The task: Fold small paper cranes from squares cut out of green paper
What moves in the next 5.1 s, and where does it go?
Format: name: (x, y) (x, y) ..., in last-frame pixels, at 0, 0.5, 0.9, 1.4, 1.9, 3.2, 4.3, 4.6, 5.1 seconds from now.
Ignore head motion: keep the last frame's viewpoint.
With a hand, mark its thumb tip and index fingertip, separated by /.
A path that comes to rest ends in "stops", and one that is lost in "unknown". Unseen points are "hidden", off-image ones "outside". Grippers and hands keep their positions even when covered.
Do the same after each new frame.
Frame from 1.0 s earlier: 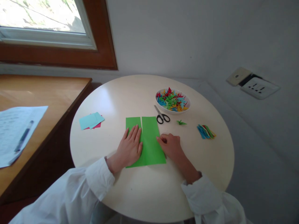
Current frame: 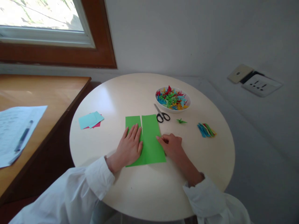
green paper strip: (134, 140) (134, 139) (134, 139) (134, 139) (134, 138) (133, 109) (132, 106) stops
green paper strip: (152, 138) (153, 138) (153, 138) (152, 138) (153, 137) (155, 138) (158, 138) (157, 140) (161, 138)
left hand: (142, 142)/(141, 129) (142, 141)/(142, 128) (142, 141)/(140, 133) (142, 148)/(141, 134) (143, 148)/(141, 134) (139, 115)/(138, 107) (156, 160)/(155, 162) (156, 161)/(156, 157) (148, 155)/(147, 158)
right hand: (157, 137)/(163, 147) (158, 138)/(163, 147) (160, 143)/(167, 155) (159, 145)/(165, 155) (161, 145)/(166, 158) (162, 149)/(168, 160) (164, 149)/(168, 164) (162, 152)/(165, 164) (155, 160)/(155, 157)

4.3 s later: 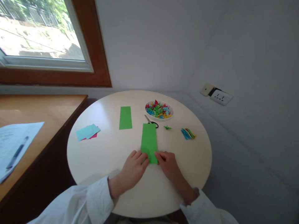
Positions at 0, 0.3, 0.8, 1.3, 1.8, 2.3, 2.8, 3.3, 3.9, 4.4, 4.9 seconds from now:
left hand: (148, 162)/(147, 164) (148, 163)/(148, 160) (141, 159)/(140, 162) (133, 164)/(137, 159) (133, 165)/(137, 157) (133, 166)/(136, 156) (133, 166)/(136, 156) (133, 165)/(136, 156) (133, 164)/(135, 156) (132, 167)/(136, 157) (132, 167)/(136, 157)
right hand: (154, 152)/(159, 165) (153, 154)/(156, 165) (147, 162)/(147, 159) (146, 151)/(146, 154) (145, 148)/(145, 152) (145, 146)/(145, 150) (145, 146)/(146, 150) (145, 146)/(146, 149) (145, 145)/(145, 145) (146, 145)/(145, 148) (145, 146)/(144, 148)

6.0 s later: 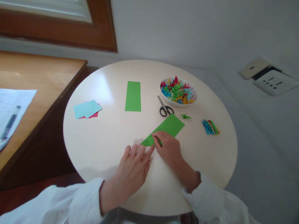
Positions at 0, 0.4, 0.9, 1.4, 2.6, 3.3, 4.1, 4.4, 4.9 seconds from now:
green paper strip: (165, 131) (166, 130) (166, 131) (166, 132) (166, 131) (163, 133) (164, 135) (161, 123) (153, 144)
left hand: (147, 159)/(153, 146) (154, 160)/(156, 145) (159, 160)/(161, 144) (148, 159)/(149, 147) (158, 165)/(160, 148) (150, 146)/(149, 134) (152, 141)/(152, 141) (151, 132)/(151, 131) (140, 137)/(145, 137)
right hand: (155, 136)/(153, 138) (160, 135)/(154, 135) (164, 133)/(159, 133) (163, 135)/(158, 136) (164, 144)/(159, 136) (165, 138)/(169, 126) (167, 138)/(175, 123) (167, 134)/(172, 122) (156, 141)/(154, 141)

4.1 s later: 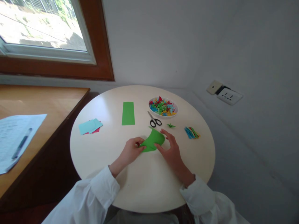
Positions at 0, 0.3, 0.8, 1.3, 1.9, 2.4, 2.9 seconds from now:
green paper strip: (154, 141) (150, 131) (146, 149) (143, 143) (141, 133) stops
left hand: (145, 147)/(146, 147) (143, 139)/(143, 138) (135, 145)/(140, 145) (136, 149)/(139, 150) (137, 146)/(135, 149) stops
right hand: (157, 143)/(161, 131) (156, 140)/(160, 131) (148, 146)/(146, 147) (147, 147)/(145, 148) (146, 144)/(147, 146) stops

